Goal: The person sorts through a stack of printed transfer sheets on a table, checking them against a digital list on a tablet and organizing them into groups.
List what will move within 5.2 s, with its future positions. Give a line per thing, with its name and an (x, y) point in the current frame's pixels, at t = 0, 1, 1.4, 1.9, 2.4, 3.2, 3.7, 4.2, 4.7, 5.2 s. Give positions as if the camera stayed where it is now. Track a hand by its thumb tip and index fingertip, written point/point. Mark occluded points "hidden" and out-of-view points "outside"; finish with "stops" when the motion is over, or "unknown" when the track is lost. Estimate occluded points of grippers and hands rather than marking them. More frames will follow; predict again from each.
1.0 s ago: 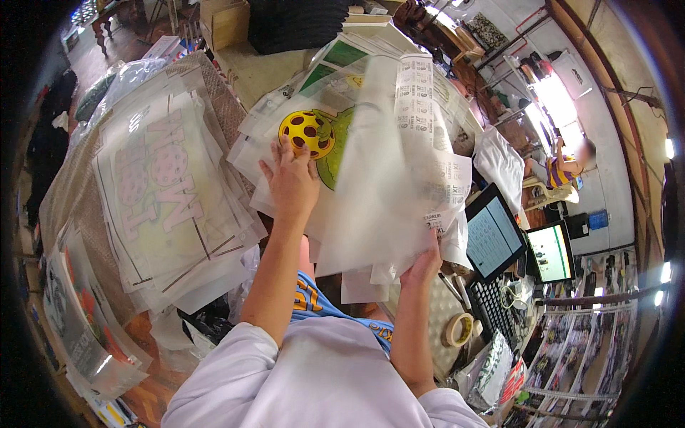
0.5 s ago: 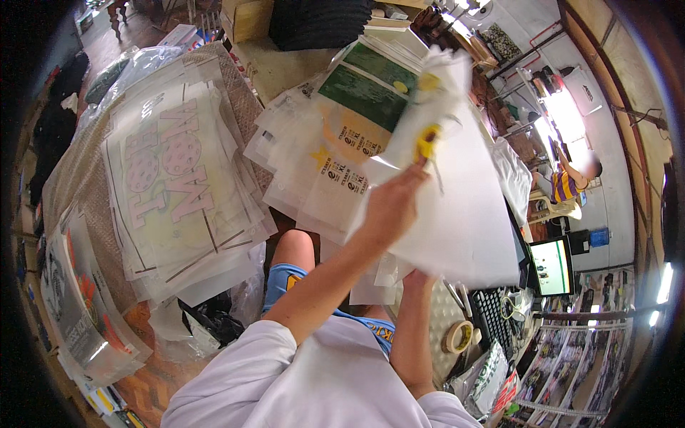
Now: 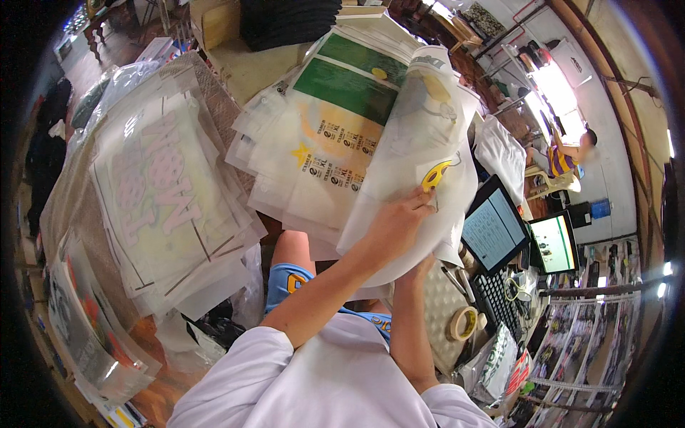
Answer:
bunch of translucent transfer sheets: (433, 193) (431, 185) (429, 216) (419, 196) (407, 185) (411, 182) (415, 173) (409, 172) (403, 171) (398, 170)
transfer sheet with yellow ball and green figure: (417, 171) (434, 185) (439, 189) hidden hidden hidden hidden hidden hidden hidden
transfer sheet with dark green panels: (337, 123) (385, 141) (415, 132) (401, 147) (382, 144) hidden hidden hidden hidden hidden
transfer sheet with yellow-orange print: hidden (324, 124) (324, 124) (344, 127) (323, 112) hidden hidden hidden hidden hidden
transfer sheet with yellow ball and lime print: hidden hidden hidden hidden hidden (331, 112) (348, 118) (352, 108) (406, 123) hidden
transfer sheet with blue paddle print: hidden hidden hidden hidden hidden hidden hidden hidden (335, 108) (330, 121)
left hand: (418, 221)/(432, 210) (374, 169)/(373, 140) (405, 187)/(411, 160) (342, 162)/(330, 134) (307, 159)/(284, 140) (319, 150)/(297, 131) (360, 157)/(361, 147) (338, 143)/(313, 121) (374, 140)/(367, 122) (326, 117)/(321, 102)

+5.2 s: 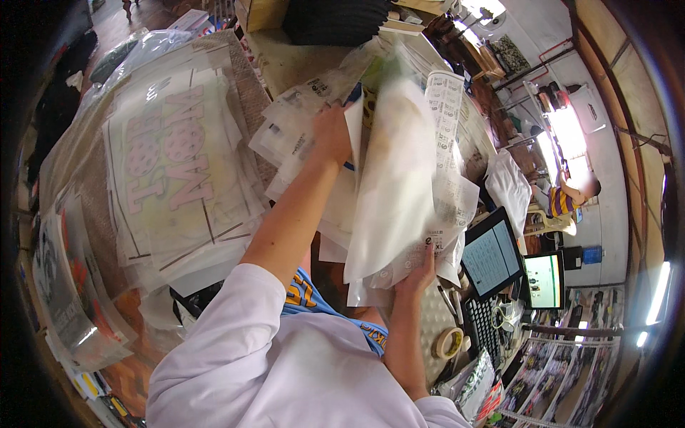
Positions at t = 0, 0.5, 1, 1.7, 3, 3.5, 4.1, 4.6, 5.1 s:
bunch of translucent transfer sheets: (412, 187) (426, 223) (417, 188) (419, 194) (434, 174) (445, 186) (407, 181) (450, 177) (419, 190)
transfer sheet with blue paddle print: (359, 128) (437, 150) (387, 135) hidden hidden hidden hidden hidden hidden
left hand: (355, 123)/(352, 108) (433, 151)/(431, 142) (340, 115)/(329, 101) (398, 130)/(386, 110) (419, 140)/(420, 119) (439, 165)/(448, 141) (339, 138)/(337, 121) (448, 147)/(448, 137) (362, 124)/(363, 103)

